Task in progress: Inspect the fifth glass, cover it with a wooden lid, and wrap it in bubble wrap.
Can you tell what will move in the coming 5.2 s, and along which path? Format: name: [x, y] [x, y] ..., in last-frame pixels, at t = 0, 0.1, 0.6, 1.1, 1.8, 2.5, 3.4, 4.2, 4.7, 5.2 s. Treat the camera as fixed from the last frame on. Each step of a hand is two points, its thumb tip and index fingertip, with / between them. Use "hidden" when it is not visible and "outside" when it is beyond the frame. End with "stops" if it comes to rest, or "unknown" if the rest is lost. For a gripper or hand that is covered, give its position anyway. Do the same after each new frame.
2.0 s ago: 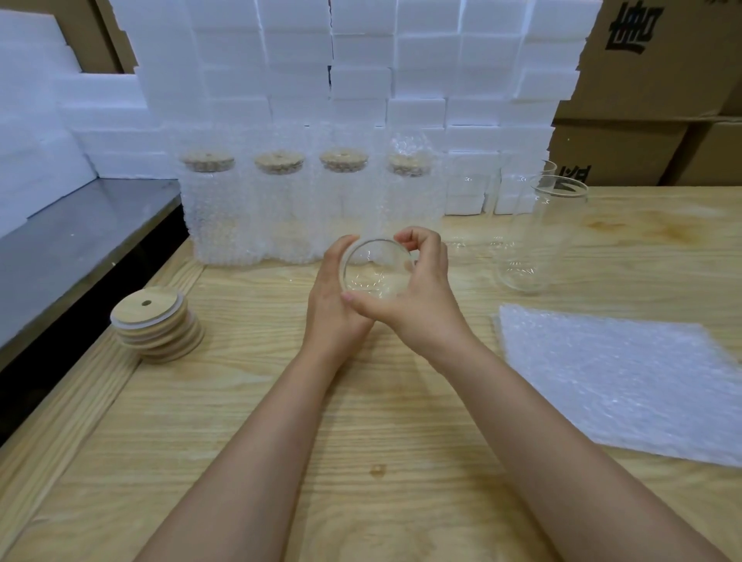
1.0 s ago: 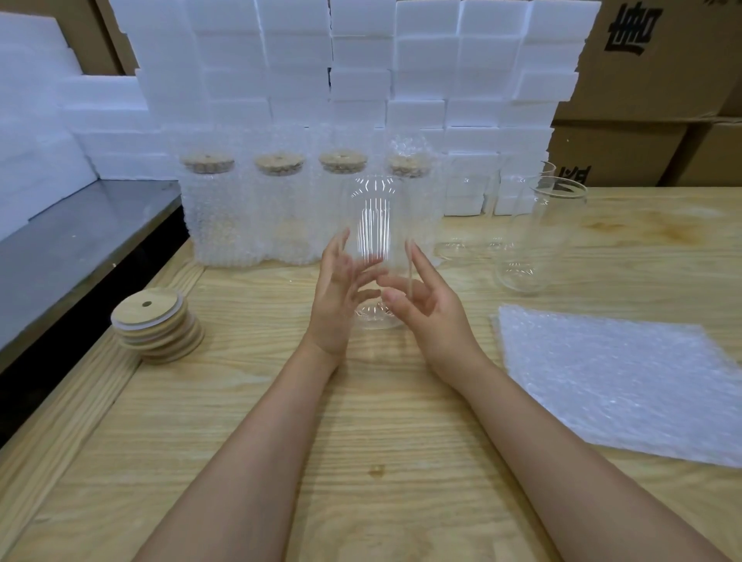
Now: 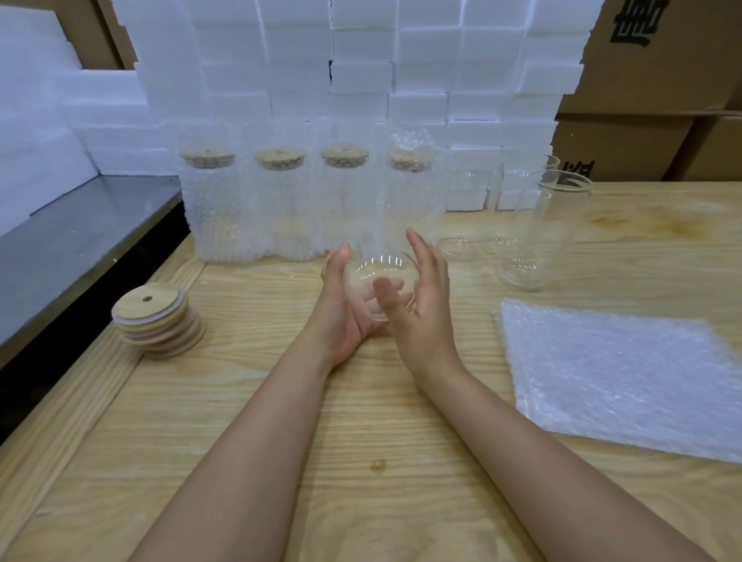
clear drinking glass: [381, 282] [382, 282] [380, 284] [378, 282] [368, 280] [381, 276] [377, 270] [385, 264] [382, 242] [378, 241]
left hand: [351, 245]/[368, 264] [351, 244]/[367, 265] [353, 245]/[376, 260] [352, 245]/[353, 255] [338, 241]/[384, 254] [351, 240]/[402, 259] [345, 235]/[405, 260] [340, 235]/[379, 218] [354, 237]/[363, 221] [380, 247]/[350, 216]
right hand: [369, 276]/[399, 231] [355, 287]/[394, 237] [410, 260]/[392, 240] [346, 307]/[389, 239] [386, 279]/[389, 235] [343, 292]/[396, 241] [426, 234]/[395, 234] [353, 290]/[418, 258] [390, 272]/[412, 284] [349, 279]/[413, 257]

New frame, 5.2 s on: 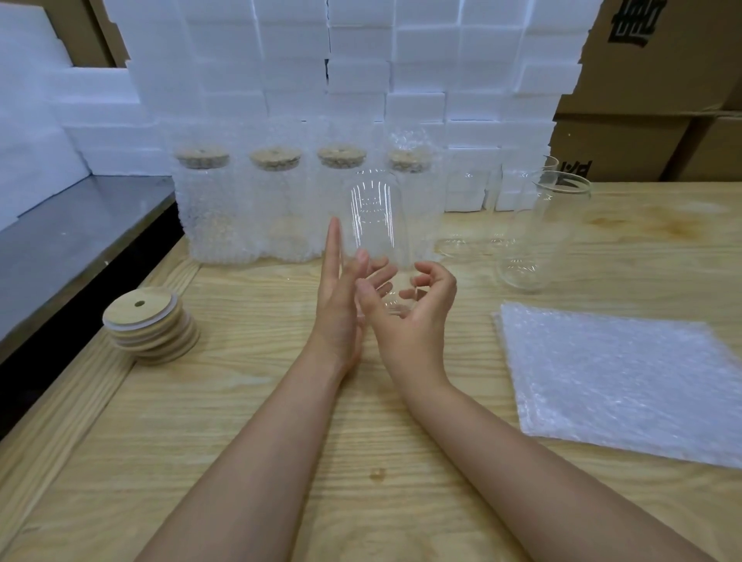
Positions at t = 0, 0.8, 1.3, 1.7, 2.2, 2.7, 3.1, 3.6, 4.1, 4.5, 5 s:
left hand: [378, 250]/[348, 218] [364, 242]/[395, 245] [372, 249]/[350, 220] [340, 243]/[363, 233] [360, 248]/[357, 225] [328, 243]/[355, 233] [343, 244]/[386, 249] [355, 244]/[369, 250] [329, 244]/[365, 236] [346, 246]/[387, 253] [363, 244]/[369, 256]
right hand: [347, 282]/[412, 260] [411, 281]/[397, 283] [351, 285]/[407, 258] [402, 270]/[414, 265] [386, 263]/[424, 252] [398, 273]/[415, 255] [411, 272]/[409, 261] [349, 282]/[413, 250] [406, 266]/[413, 252] [420, 267]/[406, 251] [356, 276]/[411, 240]

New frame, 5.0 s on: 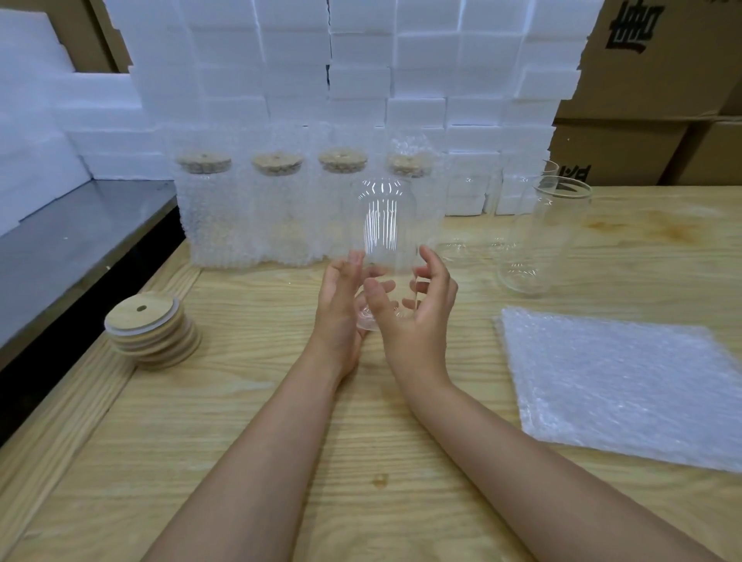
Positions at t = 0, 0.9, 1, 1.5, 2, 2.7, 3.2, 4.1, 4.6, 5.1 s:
clear drinking glass: [386, 251] [381, 251] [377, 251] [384, 254] [377, 256] [405, 254] [401, 272] [384, 268] [405, 260] [383, 278]
left hand: [365, 249]/[370, 261] [363, 242]/[380, 250] [371, 249]/[375, 248] [371, 257]/[371, 242] [394, 266]/[373, 245] [421, 305]/[375, 238] [408, 297]/[373, 239] [422, 309]/[366, 244] [414, 306]/[373, 236] [400, 293]/[361, 240]
right hand: [358, 281]/[413, 245] [415, 269]/[409, 256] [404, 265]/[410, 253] [378, 274]/[414, 249] [401, 267]/[405, 244] [361, 285]/[411, 248] [361, 307]/[403, 247] [357, 304]/[412, 236] [362, 296]/[417, 236] [354, 306]/[410, 239]

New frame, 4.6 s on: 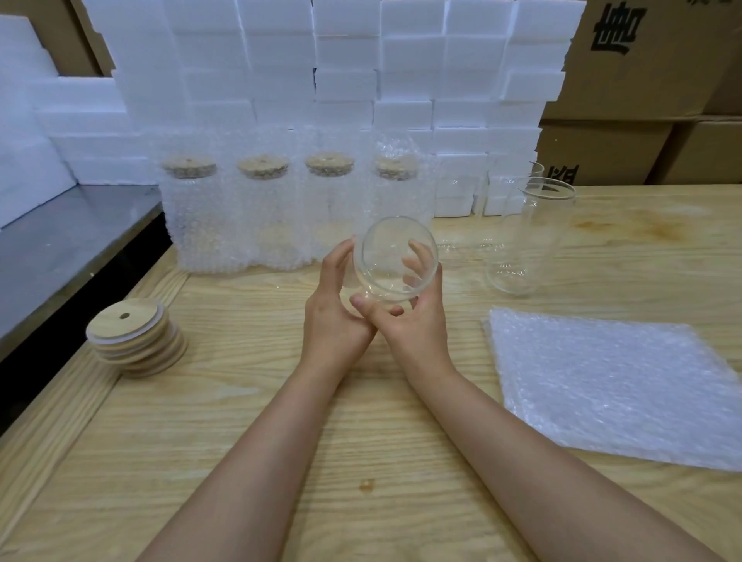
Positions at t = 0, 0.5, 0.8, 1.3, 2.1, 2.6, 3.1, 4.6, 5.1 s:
clear drinking glass: [391, 263] [370, 281] [375, 266] [397, 275] [393, 281] [392, 281] [390, 280] [361, 268] [361, 267]
round wooden lid with hole: [124, 319] [124, 319] [124, 319] [124, 319] [175, 285] [201, 268] [364, 199] [361, 207] [362, 207]
stack of wooden lids: [138, 342] [138, 342] [138, 342] [138, 342] [190, 334] [218, 330] [203, 321] stops
left hand: [401, 308]/[358, 240] [387, 296]/[347, 243] [405, 309]/[357, 242] [396, 325]/[373, 252] [197, 322]/[172, 290] [246, 263]/[217, 246] [422, 192]/[344, 195] [371, 285]/[328, 249] [321, 264]/[293, 252]
right hand: [348, 299]/[403, 239] [340, 310]/[395, 241] [340, 301]/[401, 235] [372, 275]/[411, 243] [362, 282]/[399, 248] [364, 282]/[399, 247] [366, 280]/[398, 246] [549, 293]/[571, 310] [612, 339]/[606, 331]

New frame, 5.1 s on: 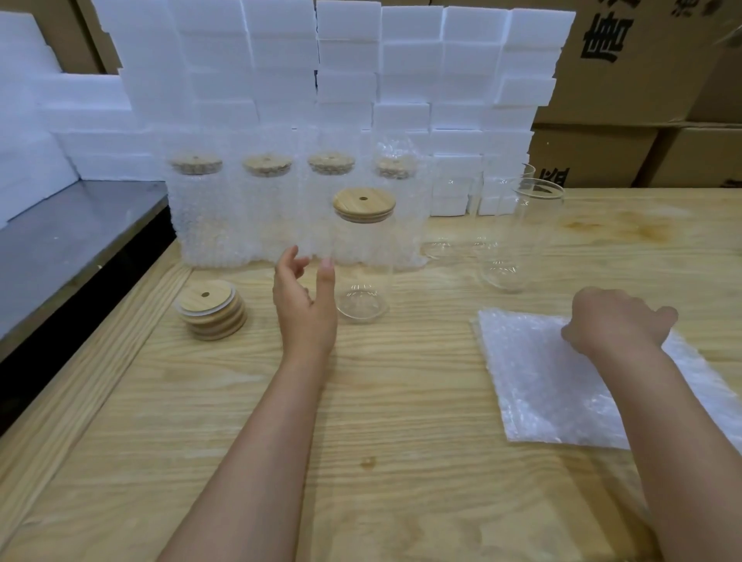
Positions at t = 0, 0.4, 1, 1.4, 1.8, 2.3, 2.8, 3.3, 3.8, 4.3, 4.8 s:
clear drinking glass: [363, 262] [363, 262] [363, 262] [363, 262] [363, 262] [363, 262] [363, 262] [363, 253] [415, 214] [428, 224] [437, 223]
round wooden lid with hole: [364, 203] [364, 203] [364, 203] [364, 203] [364, 203] [364, 203] [364, 203] [363, 203] [443, 163] [460, 164] [482, 169]
bubble wrap pouch: [591, 375] [589, 282] [414, 362] [414, 363] [419, 366] [419, 368] [420, 366] [413, 357] [425, 347] [434, 349] [425, 337]
left hand: [324, 257]/[296, 246] [309, 260]/[319, 267] [361, 273]/[365, 296] [379, 290]/[383, 314] [388, 288]/[386, 312] [360, 278]/[369, 298] [382, 314]/[393, 305] [374, 312]/[377, 311] [376, 308]/[384, 307] [380, 303]/[381, 306] [400, 291]/[389, 293]
right hand: [597, 330]/[591, 322] [605, 279]/[600, 267] [383, 338]/[379, 353] [417, 301]/[410, 275] [421, 290]/[416, 294] [415, 330]/[417, 331] [415, 327]/[422, 326] [341, 250]/[385, 176] [407, 203]/[456, 161] [442, 181]/[469, 163] [453, 174]/[488, 170]

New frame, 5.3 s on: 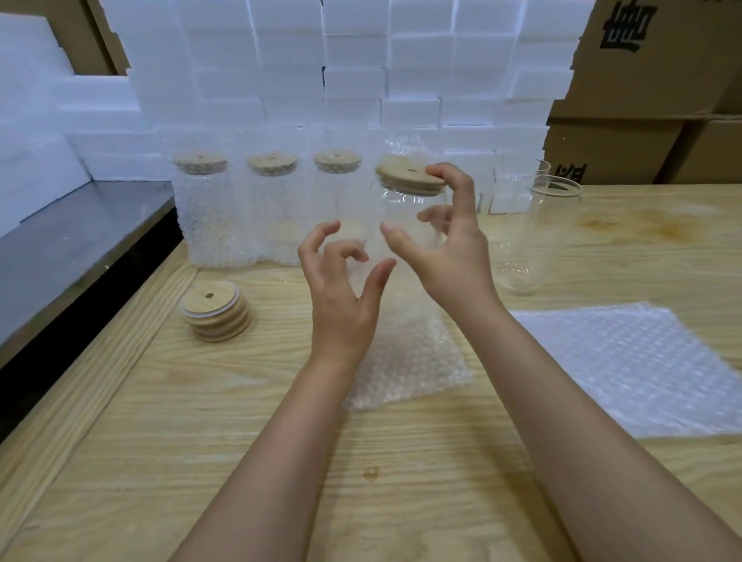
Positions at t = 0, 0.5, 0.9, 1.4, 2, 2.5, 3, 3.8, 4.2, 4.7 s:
clear drinking glass: [403, 240] [418, 230] [402, 251] [410, 239] [396, 257] [384, 255] [380, 259] [388, 261] [348, 268] [349, 285]
round wooden lid with hole: [410, 175] [438, 161] [403, 183] [423, 168] [398, 188] [388, 187] [385, 191] [389, 195] [344, 199] [350, 216]
bubble wrap pouch: [405, 324] [402, 305] [397, 286] [404, 274] [398, 277] [392, 262] [385, 242] [390, 243] [342, 250] [343, 265]
left hand: [383, 257]/[363, 253] [409, 320]/[383, 258] [406, 280]/[371, 248] [405, 313]/[394, 273] [410, 297]/[389, 259] [393, 301]/[379, 260] [391, 302]/[365, 239] [372, 278]/[348, 245] [321, 236]/[345, 235] [318, 228]/[369, 249]
right hand: [381, 222]/[424, 168] [407, 199]/[452, 154] [385, 225]/[413, 171] [399, 207]/[434, 159] [376, 225]/[407, 176] [446, 234]/[433, 215] [443, 201]/[451, 161] [362, 260]/[412, 219] [396, 209]/[376, 217] [338, 307]/[345, 255]

